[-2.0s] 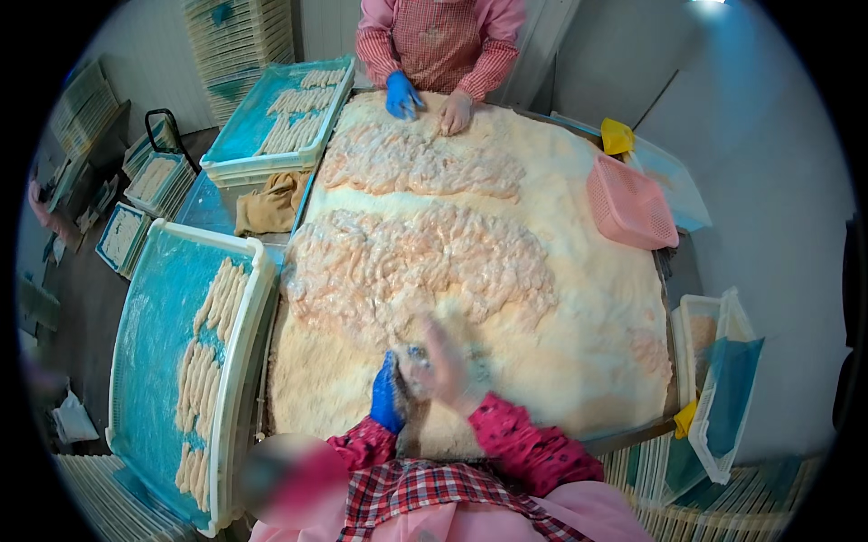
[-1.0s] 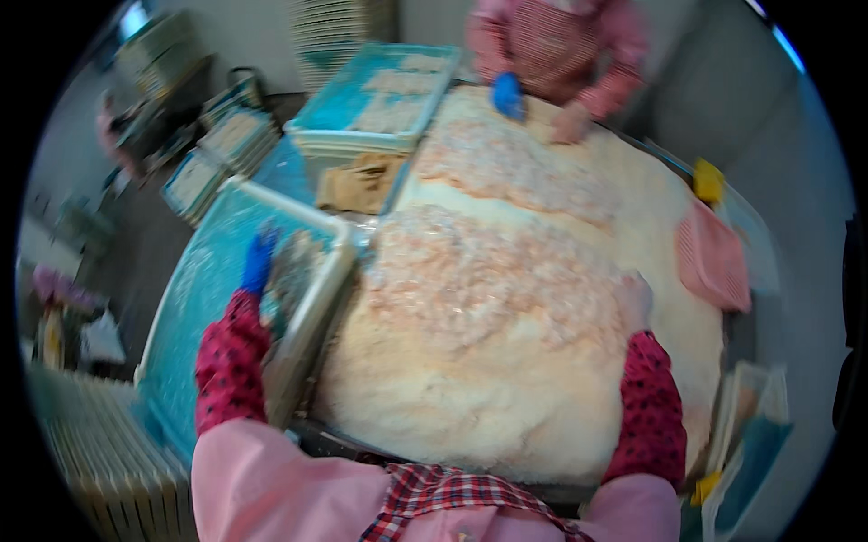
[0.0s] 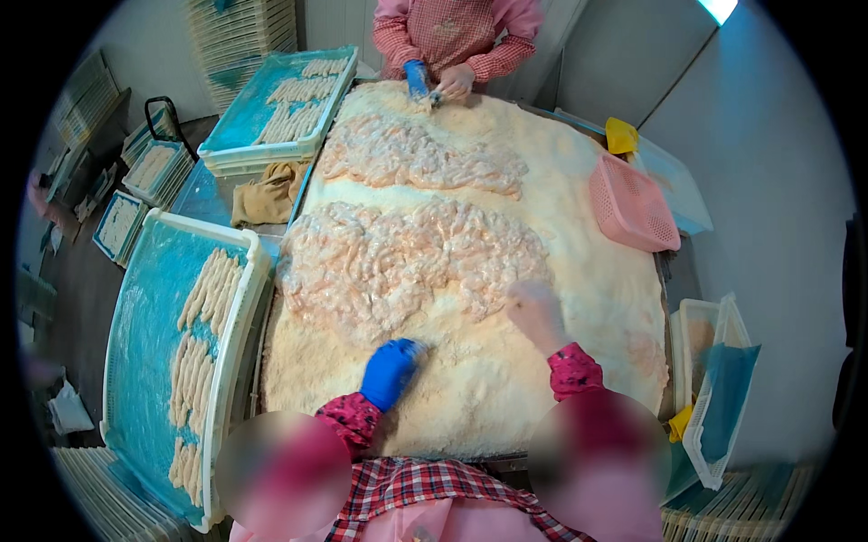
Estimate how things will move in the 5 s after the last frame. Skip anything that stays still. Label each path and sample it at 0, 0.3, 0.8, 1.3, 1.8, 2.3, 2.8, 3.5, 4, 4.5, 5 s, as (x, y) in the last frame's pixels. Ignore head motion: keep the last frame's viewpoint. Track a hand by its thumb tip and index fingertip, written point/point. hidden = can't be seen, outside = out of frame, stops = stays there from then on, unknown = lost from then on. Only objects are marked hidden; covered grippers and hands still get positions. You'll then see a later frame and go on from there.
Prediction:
floured chicken strip: (418, 352) (397, 354) (393, 381) (396, 368) (400, 355) (388, 382) (410, 356) (419, 361) (426, 365) (386, 381) (172, 449)
left hand: (419, 361)/(423, 349) (400, 369)/(398, 347) (385, 396)/(392, 381) (401, 387)/(413, 370) (401, 362)/(404, 351) (379, 357)/(396, 347) (397, 337)/(413, 312) (424, 382)/(430, 355) (422, 383)/(420, 336) (362, 360)/(391, 347) (145, 433)/(160, 426)
right hand: (513, 304)/(510, 295) (491, 382)/(482, 371) (443, 361)/(439, 344) (472, 371)/(463, 354) (474, 365)/(474, 355) (475, 374)/(470, 362) (418, 413)/(413, 378) (435, 414)/(459, 348) (423, 413)/(442, 353) (452, 272)/(459, 249) (502, 243)/(501, 232)

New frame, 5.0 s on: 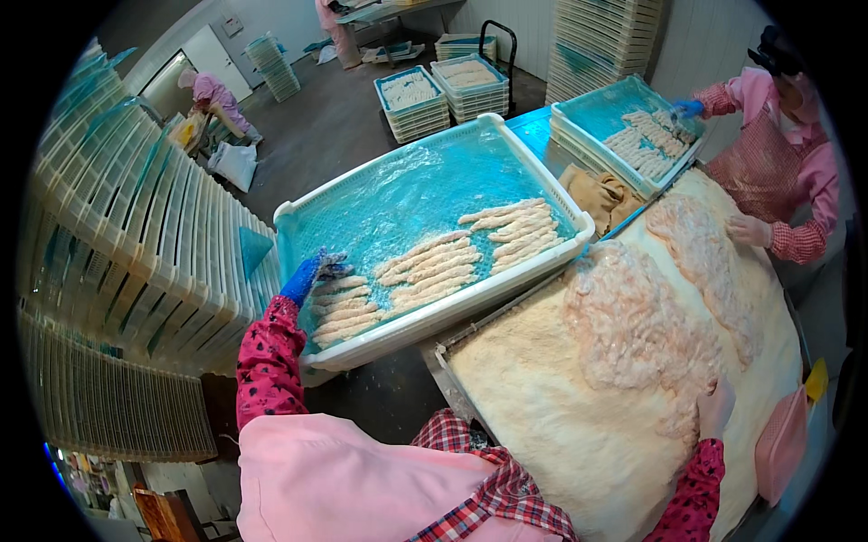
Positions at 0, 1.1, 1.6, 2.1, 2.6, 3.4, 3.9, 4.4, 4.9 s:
floured chicken strip: hidden (591, 425) (587, 433) (584, 426) (437, 213) (421, 243) stops
floured chicken strip: hidden hidden hidden hidden (680, 443) (605, 434) (624, 448) (598, 441) (601, 434)
left hand: (332, 246)/(348, 255) (573, 428)/(599, 418) (586, 433)/(597, 426) (600, 402)/(613, 408) (433, 194)/(440, 190) (555, 427)/(589, 398) (609, 447)/(627, 434) (595, 428)/(613, 425) (599, 406)/(615, 409)
right hand: (709, 395)/(715, 386) (632, 487)/(649, 485) (599, 428)/(619, 409) (598, 436)/(632, 406) (670, 440)/(680, 439) (606, 460)/(624, 441) (615, 463)/(636, 456) (600, 426)/(620, 401) (602, 430)/(628, 399)

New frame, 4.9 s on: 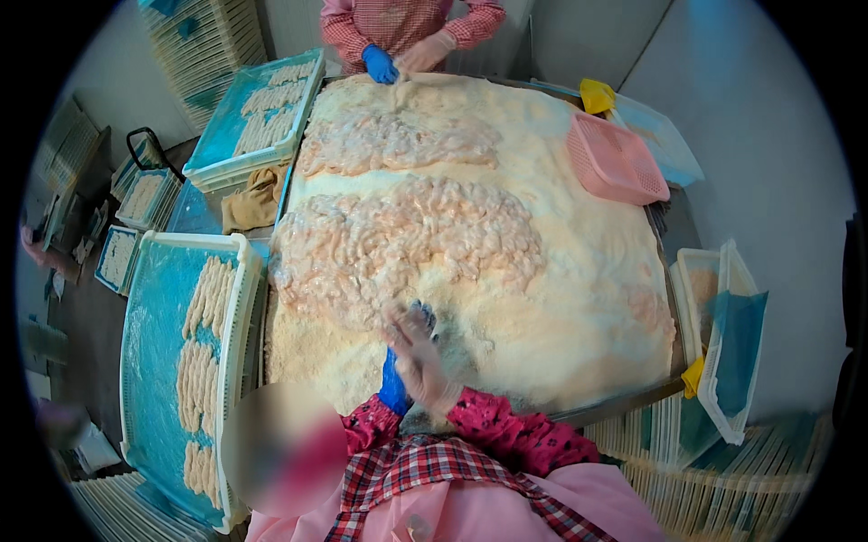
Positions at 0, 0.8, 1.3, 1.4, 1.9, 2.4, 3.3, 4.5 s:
floured chicken strip: (408, 355) (183, 460) (180, 460) (180, 460) (180, 460) (180, 460) (180, 460) hidden
floured chicken strip: hidden (501, 259) (427, 355) (437, 354) (402, 346) (457, 347) (425, 353) (184, 450)
left hand: (397, 333)/(416, 318) (155, 448)/(160, 434) (419, 380)/(418, 350) (429, 377)/(433, 349) (400, 361)/(404, 342) (454, 369)/(456, 342) (425, 357)/(430, 334) (154, 427)/(158, 410)
right hand: (392, 360)/(386, 315) (493, 268)/(494, 265) (475, 325)/(475, 307) (478, 311)/(479, 295) (482, 295)/(479, 284) (503, 341)/(501, 327) (419, 340)/(421, 303) (467, 267)/(468, 258)

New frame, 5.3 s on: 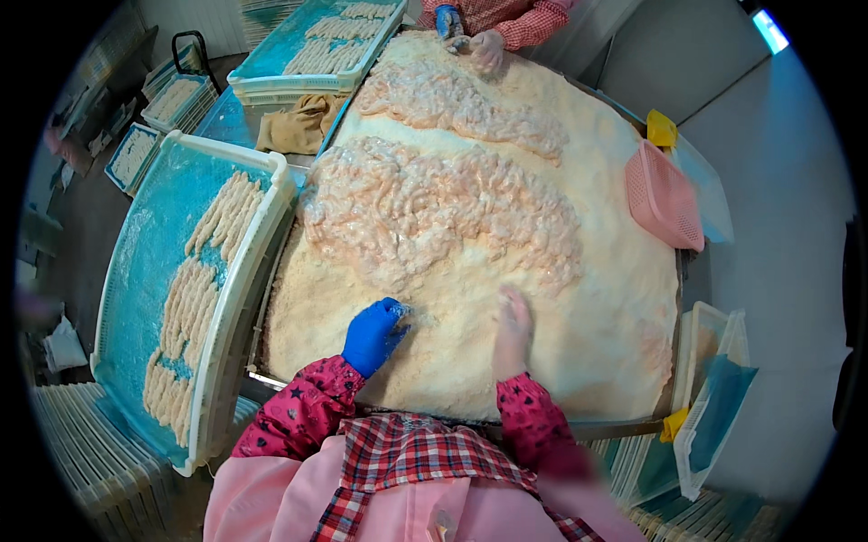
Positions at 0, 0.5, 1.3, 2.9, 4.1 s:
floured chicken strip: (411, 313) (416, 315) (400, 322) (379, 316) (437, 324)
left hand: (406, 329)/(411, 312) (406, 334)/(416, 318) (387, 303)/(408, 294) (366, 286)/(384, 265) (438, 319)/(442, 283)
right hand: (495, 304)/(494, 291) (500, 318)/(497, 303) (490, 332)/(487, 321) (425, 339)/(414, 325) (449, 349)/(466, 294)

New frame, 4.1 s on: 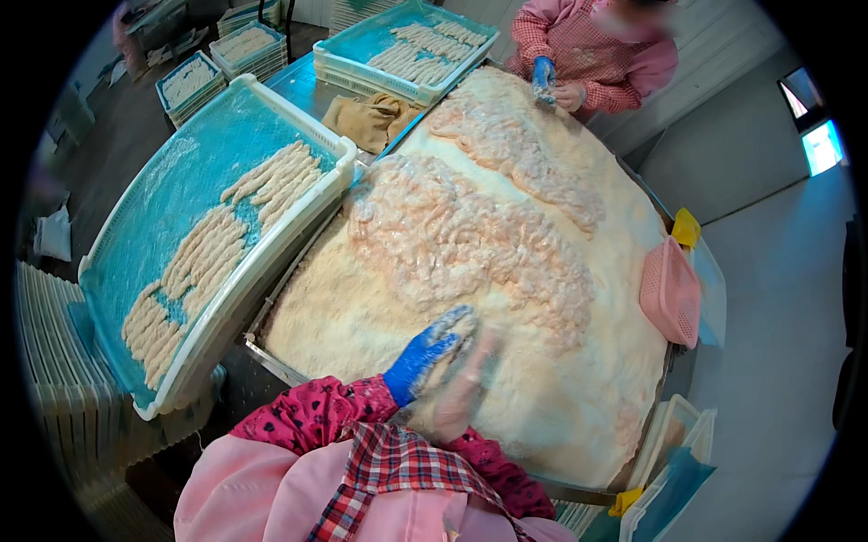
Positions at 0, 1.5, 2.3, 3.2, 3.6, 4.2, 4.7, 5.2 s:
floured chicken strip: (449, 352) hidden (131, 294) stops
long floured chicken strip: hidden (452, 257) (428, 347) (435, 350) (424, 356) (388, 359) (367, 347) (147, 197)
floured chicken strip: hidden hidden (517, 352) (517, 352) (517, 352) (517, 352) (466, 341) (440, 355)
left hand: (451, 348)/(462, 315) (148, 272)/(148, 246) (392, 364)/(408, 340) (398, 365)/(416, 340) (417, 367)/(430, 349) (392, 335)/(413, 334) (364, 322)/(385, 314) (154, 213)/(167, 205)
right hand: (461, 378)/(484, 332) (463, 300)/(465, 288) (527, 356)/(531, 344) (517, 368)/(519, 355) (506, 342)/(515, 327) (453, 348)/(470, 317) (471, 359)/(475, 343) (456, 362)/(458, 344)

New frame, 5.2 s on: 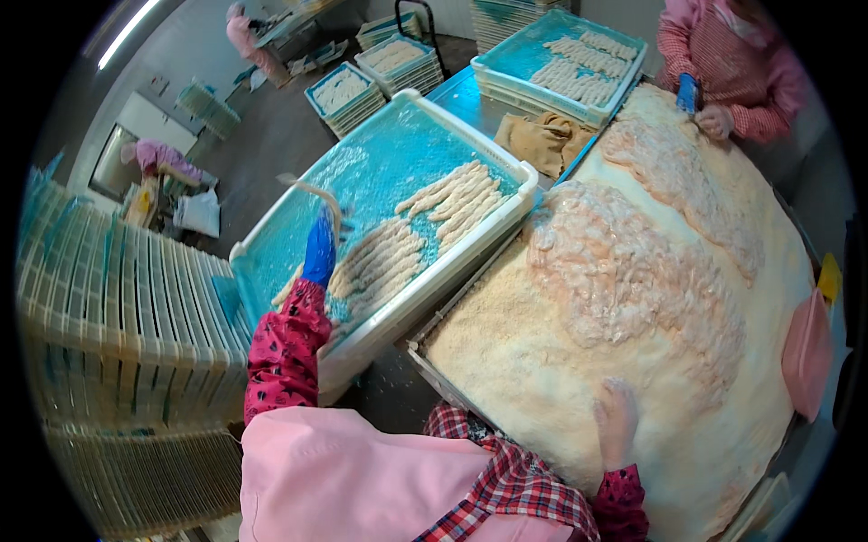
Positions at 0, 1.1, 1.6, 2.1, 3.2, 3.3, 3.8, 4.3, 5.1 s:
long floured chicken strip: (323, 198) (436, 189) stops
floured chicken strip: (601, 397) (613, 392) (605, 407) (554, 352) (365, 225) stops
floured chicken strip: hidden hidden hidden (625, 285) (610, 397) (605, 399) (553, 344) (556, 373) (580, 348)
left hand: (329, 211)/(343, 204) (497, 342)/(513, 319) (593, 399)/(611, 381) (540, 314)/(571, 315) (589, 403)/(609, 392) (588, 404)/(606, 396) (556, 361)/(564, 347) (549, 383)/(561, 363) (566, 347)/(587, 334)
right hand: (608, 401)/(616, 383) (602, 398)/(611, 382) (605, 392)/(617, 360) (620, 299)/(630, 281) (633, 363)/(644, 344) (630, 350)/(632, 334) (631, 404)/(639, 396) (638, 402)/(644, 388) (569, 402)/(584, 372)

